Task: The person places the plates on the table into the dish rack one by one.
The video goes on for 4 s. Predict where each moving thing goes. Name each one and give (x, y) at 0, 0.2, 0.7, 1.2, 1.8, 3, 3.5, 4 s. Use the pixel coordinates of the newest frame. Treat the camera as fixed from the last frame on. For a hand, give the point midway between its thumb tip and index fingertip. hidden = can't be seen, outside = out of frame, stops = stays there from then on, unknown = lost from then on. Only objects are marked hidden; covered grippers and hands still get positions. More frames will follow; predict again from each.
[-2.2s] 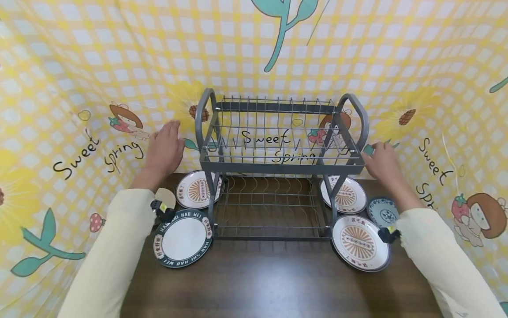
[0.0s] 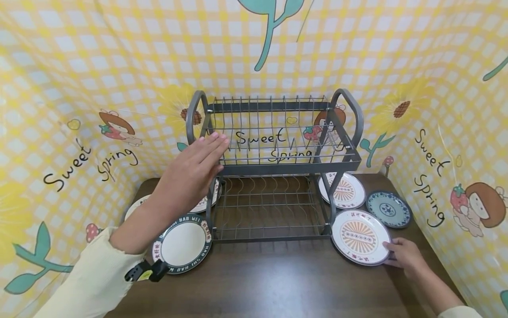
white plate with orange sunburst: (360, 237) (361, 237) (369, 226) (377, 211) (384, 191) hidden (398, 148) (404, 137)
right hand: (376, 242) (376, 241) (382, 232) (388, 221) (396, 202) unknown

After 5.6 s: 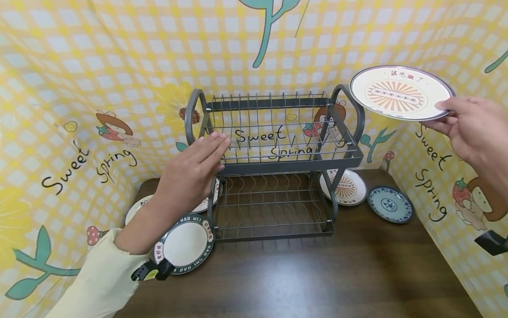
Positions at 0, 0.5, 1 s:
white plate with orange sunburst: (400, 94) (382, 88) (368, 85)

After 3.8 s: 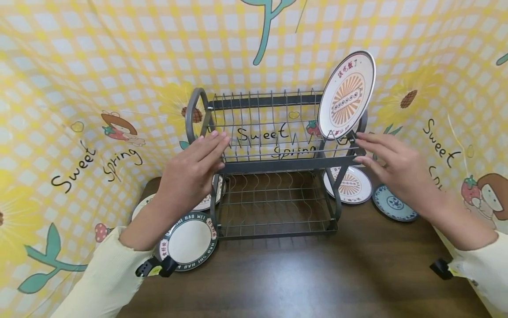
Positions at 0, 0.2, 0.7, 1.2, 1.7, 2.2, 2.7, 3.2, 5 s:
white plate with dark green lettered rim: (188, 241) (188, 241) (188, 241) (188, 241) (192, 240) (191, 241) (189, 242) (174, 231) hidden
left hand: (219, 150) (218, 149) (179, 170) (149, 240) (157, 254) (158, 253) (159, 254) (144, 245) unknown

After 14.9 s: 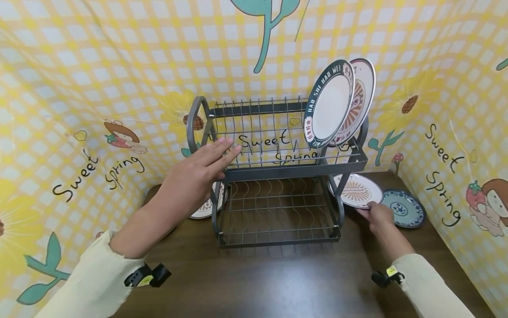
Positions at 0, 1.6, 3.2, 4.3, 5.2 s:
white plate with orange sunburst: (356, 191) (379, 176) hidden hidden hidden
right hand: (363, 202) (391, 186) unknown

